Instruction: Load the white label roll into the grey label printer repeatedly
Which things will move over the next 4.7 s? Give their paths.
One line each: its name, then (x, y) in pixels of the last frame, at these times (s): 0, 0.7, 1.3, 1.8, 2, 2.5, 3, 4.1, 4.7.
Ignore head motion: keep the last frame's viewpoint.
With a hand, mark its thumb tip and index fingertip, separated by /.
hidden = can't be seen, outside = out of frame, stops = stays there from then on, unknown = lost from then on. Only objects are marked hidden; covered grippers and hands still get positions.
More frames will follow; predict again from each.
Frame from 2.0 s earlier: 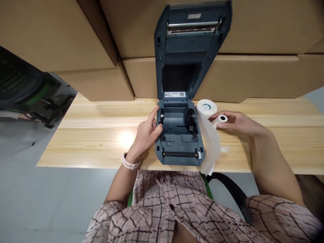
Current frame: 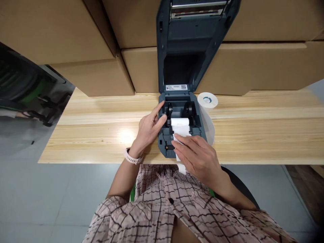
grey label printer: (179, 101) (181, 102) (183, 122) (183, 122) (184, 123) (183, 122) (193, 107) (181, 98) (181, 98)
small white paper roll: (180, 123) (181, 125) (181, 125) (181, 125) (181, 125) (181, 125) (181, 125) (220, 129) (228, 116)
left hand: (166, 115)/(164, 102) (148, 104)/(144, 93) (171, 158)/(183, 141) (185, 167)/(185, 164) (179, 160)/(186, 165) (177, 161)/(186, 166) (156, 106)/(151, 99) (166, 118)/(156, 95) (164, 117)/(160, 95)
right hand: (177, 150)/(171, 146) outside (204, 142)/(192, 134) (205, 141)/(195, 136) (210, 147)/(192, 136) (187, 145)/(181, 137) (226, 132)/(265, 48) (224, 130)/(207, 115) (234, 115)/(228, 95)

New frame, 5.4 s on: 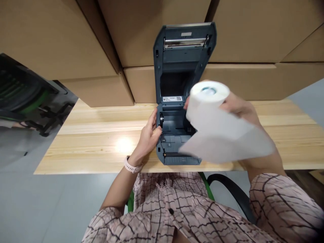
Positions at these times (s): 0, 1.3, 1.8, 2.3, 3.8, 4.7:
grey label printer: (176, 109) (176, 109) (176, 109) (176, 109) (180, 130) (179, 136)
large white label roll: (207, 103) (176, 122) stops
left hand: (162, 126)/(159, 106) (176, 139)/(176, 115) (181, 160)/(190, 142) (192, 180)/(202, 159) (163, 162)/(153, 143) (160, 174)/(161, 186)
right hand: (197, 109)/(188, 96) (172, 166)/(169, 155) (178, 172)/(172, 165) (239, 130)/(236, 118) (190, 147)/(209, 123) (179, 154)/(178, 143)

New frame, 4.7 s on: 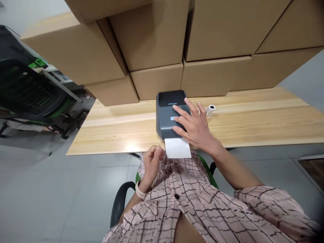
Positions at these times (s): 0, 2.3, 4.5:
grey label printer: (173, 115) (171, 96) (172, 100)
left hand: (160, 145)/(161, 157) (164, 113)/(158, 103) (161, 116)/(163, 103)
right hand: (172, 127)/(173, 122) (177, 52)/(188, 22) (204, 110)/(191, 115)

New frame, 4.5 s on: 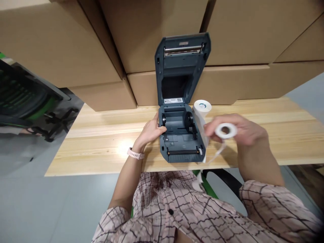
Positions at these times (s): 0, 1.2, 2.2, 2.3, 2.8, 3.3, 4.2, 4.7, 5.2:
grey label printer: (177, 111) (177, 111) (174, 108) (174, 108) (182, 128) (182, 130) (181, 130) (185, 125) (178, 111)
small white paper roll: (224, 132) (178, 131) (217, 129) stops
left hand: (164, 130)/(165, 113) (172, 127)/(165, 112) (185, 171)/(195, 158) (184, 171)/(194, 160) (175, 169)/(178, 149) (187, 177)/(185, 154) (185, 167)/(190, 168) (157, 132)/(153, 117) (171, 126)/(160, 107)
right hand: (229, 139)/(203, 134) (176, 161)/(173, 150) (223, 20)/(199, 22) (230, 20)/(194, 31) (199, 152)/(186, 143) (204, 150)/(187, 143) (186, 145)/(180, 140) (215, 145)/(219, 114) (192, 98)/(189, 88)

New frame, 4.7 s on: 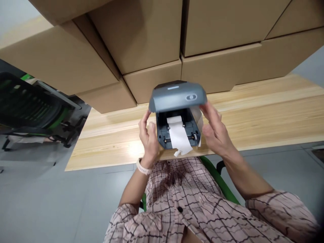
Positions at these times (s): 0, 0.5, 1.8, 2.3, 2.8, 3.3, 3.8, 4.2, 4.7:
grey label printer: (177, 111) (170, 100) (170, 100) (170, 100) (170, 100) (170, 100) (170, 100) (170, 100) hidden
large white label roll: (198, 116) (198, 116) (198, 116) (204, 83) (173, 112) stops
left hand: (152, 122)/(148, 109) (167, 116)/(157, 101) (163, 117)/(154, 99) (162, 118)/(152, 101) (162, 119)/(152, 101) (162, 118)/(154, 100) (161, 119)/(157, 101) (189, 146)/(188, 125) (187, 168)/(196, 155)
right hand: (203, 125)/(204, 96) (181, 86)/(177, 77) (210, 107)/(206, 89) (200, 82)/(191, 82) (169, 124)/(165, 113) (177, 136)/(168, 125) (178, 148)/(173, 136) (203, 105)/(196, 101) unknown

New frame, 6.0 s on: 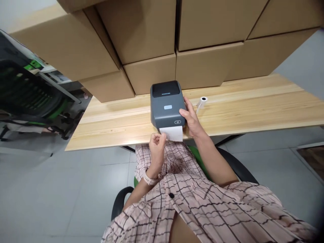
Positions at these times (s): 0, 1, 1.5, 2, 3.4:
grey label printer: (167, 105) (165, 105) (167, 104) (168, 106) (165, 87)
left hand: (166, 134)/(163, 141) (172, 136)/(174, 142) (151, 122)/(148, 110) (150, 121)/(149, 112) (157, 107)/(151, 90)
right hand: (179, 109)/(184, 93) (167, 113)/(166, 110) (190, 119)/(188, 103) unknown

